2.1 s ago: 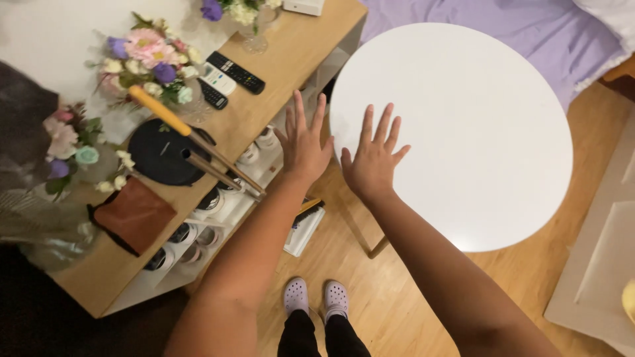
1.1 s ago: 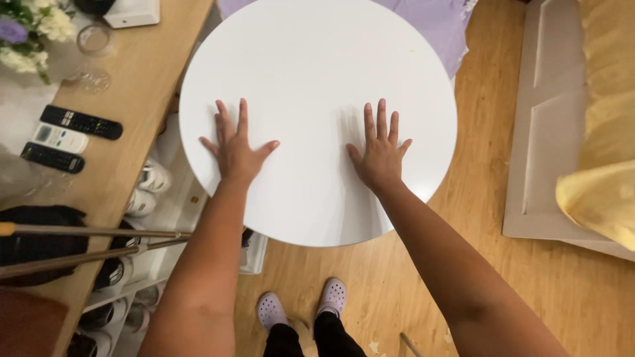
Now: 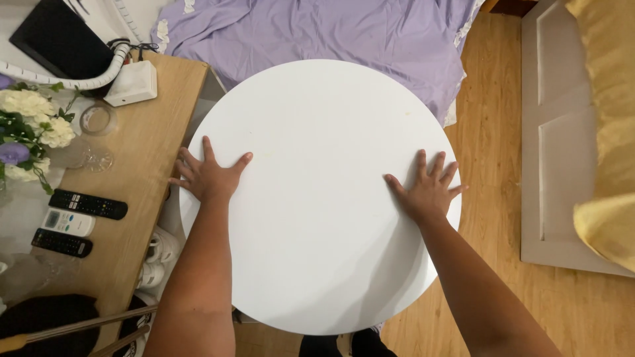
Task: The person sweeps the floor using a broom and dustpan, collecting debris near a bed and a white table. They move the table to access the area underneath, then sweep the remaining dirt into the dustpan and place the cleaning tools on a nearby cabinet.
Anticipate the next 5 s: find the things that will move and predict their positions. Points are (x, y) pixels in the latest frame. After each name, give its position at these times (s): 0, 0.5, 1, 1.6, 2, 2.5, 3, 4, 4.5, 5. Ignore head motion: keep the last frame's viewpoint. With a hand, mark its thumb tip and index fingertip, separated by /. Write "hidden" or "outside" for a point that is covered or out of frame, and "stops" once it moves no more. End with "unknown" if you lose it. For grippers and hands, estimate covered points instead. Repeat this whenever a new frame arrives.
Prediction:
round white table: (319, 195) (316, 188) (334, 186) (422, 193) (472, 187) (478, 182) (493, 171) (501, 164) (527, 137) (548, 131)
left hand: (253, 158)/(203, 137) (244, 149)/(195, 131) (242, 148)/(202, 133) (325, 149)/(291, 133) (385, 134)/(351, 111) (419, 138)/(401, 114) (426, 190)/(422, 161) (433, 202)/(427, 179) (499, 201)/(478, 171) (507, 192)/(508, 172)
right hand: (385, 178)/(423, 152) (395, 167)/(440, 150) (424, 161)/(461, 148) (508, 171)/(545, 159) (571, 172)/(606, 168) (553, 162)/(579, 150) (454, 195)/(477, 173) (450, 241)/(477, 220) (525, 227)/(536, 200) (539, 217)/(568, 199)

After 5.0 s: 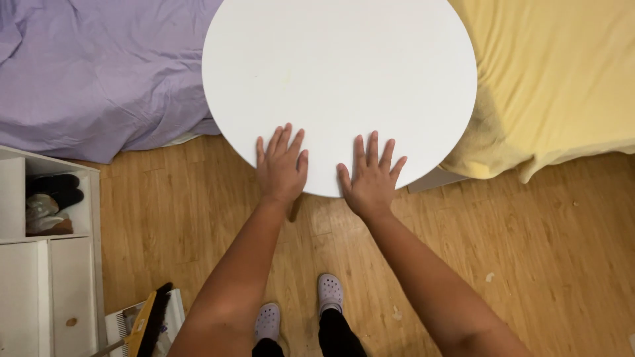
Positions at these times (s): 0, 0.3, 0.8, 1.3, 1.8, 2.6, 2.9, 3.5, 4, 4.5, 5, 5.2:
round white table: (339, 71) (345, 68) (352, 46) (348, 43) stops
broom with yellow grip: (145, 323) (145, 323) (145, 323) (145, 323) (145, 323) (145, 323) (145, 323) (145, 323) (145, 323) (145, 323) outside outside
white long-handled dustpan: (139, 329) (139, 329) (139, 329) (139, 329) (139, 329) (139, 329) (139, 329) (139, 329) (139, 329) (139, 329) (139, 329) (153, 341)
left hand: (306, 152)/(301, 132) (322, 147)/(300, 114) (352, 124)/(328, 93) (349, 110)/(337, 83) (303, 121)/(279, 88) (54, 260)/outside outside outside outside outside outside outside
right hand: (340, 165)/(362, 136) (353, 161)/(376, 124) (382, 130)/(400, 92) (363, 121)/(383, 83) (315, 133)/(326, 76) (93, 257)/(56, 199) outside outside outside outside outside outside

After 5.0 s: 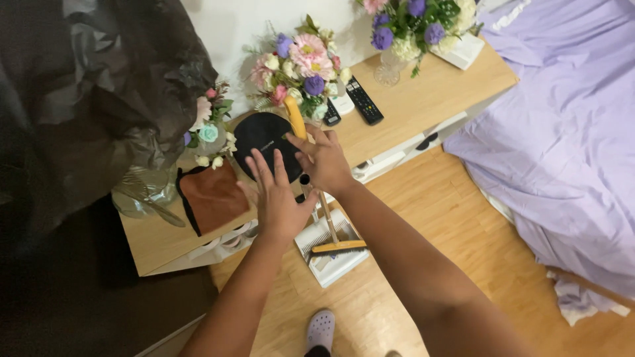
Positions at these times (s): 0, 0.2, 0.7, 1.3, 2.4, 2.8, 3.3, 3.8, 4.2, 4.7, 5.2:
broom with yellow grip: (315, 177) (336, 193) (382, 217) (518, 291) (586, 329) (557, 322) (590, 316) (516, 259) (513, 226) (486, 218) (508, 218)
white long-handled dustpan: (330, 248) (330, 246) (326, 245) (391, 257) (446, 257) (447, 260) (442, 253) (402, 218) (389, 198) (389, 205) (392, 205)
left hand: (318, 193)/(274, 150) (321, 195)/(312, 181) (329, 165)/(326, 185) (402, 189)/(397, 215) (528, 270)/(512, 267) (530, 281)/(512, 284) (503, 245)/(489, 254) (440, 179)/(429, 192) (422, 161)/(411, 172) (435, 170)/(419, 178) (450, 174)/(436, 178)
right hand: (299, 156)/(287, 136) (330, 173)/(325, 166) (395, 185)/(401, 173) (499, 267)/(509, 290) (579, 334)/(581, 332) (540, 323)/(541, 322) (576, 326)/(578, 323) (503, 259)/(505, 260) (512, 239)/(511, 239) (469, 223)/(470, 224) (503, 236)/(502, 237)

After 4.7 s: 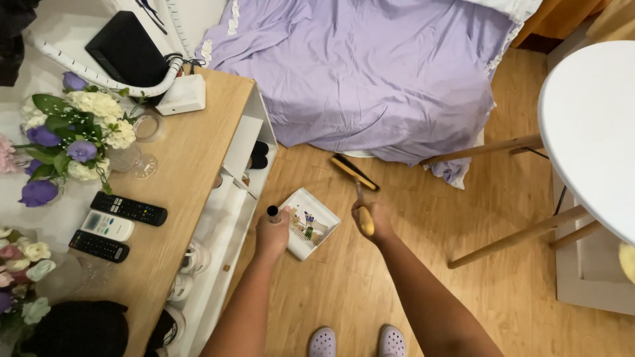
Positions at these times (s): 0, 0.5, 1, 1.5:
broom with yellow grip: (359, 194) (367, 189) (365, 221) (409, 219)
white long-handled dustpan: (307, 224) (310, 222) (314, 229) (318, 233)
left hand: (288, 208)/(285, 223) (300, 199)/(297, 208) (312, 207)/(308, 216) (314, 212)/(310, 222)
right hand: (353, 211)/(355, 210) (378, 206)/(378, 207) (365, 239)/(366, 239) (418, 240)/(418, 237)

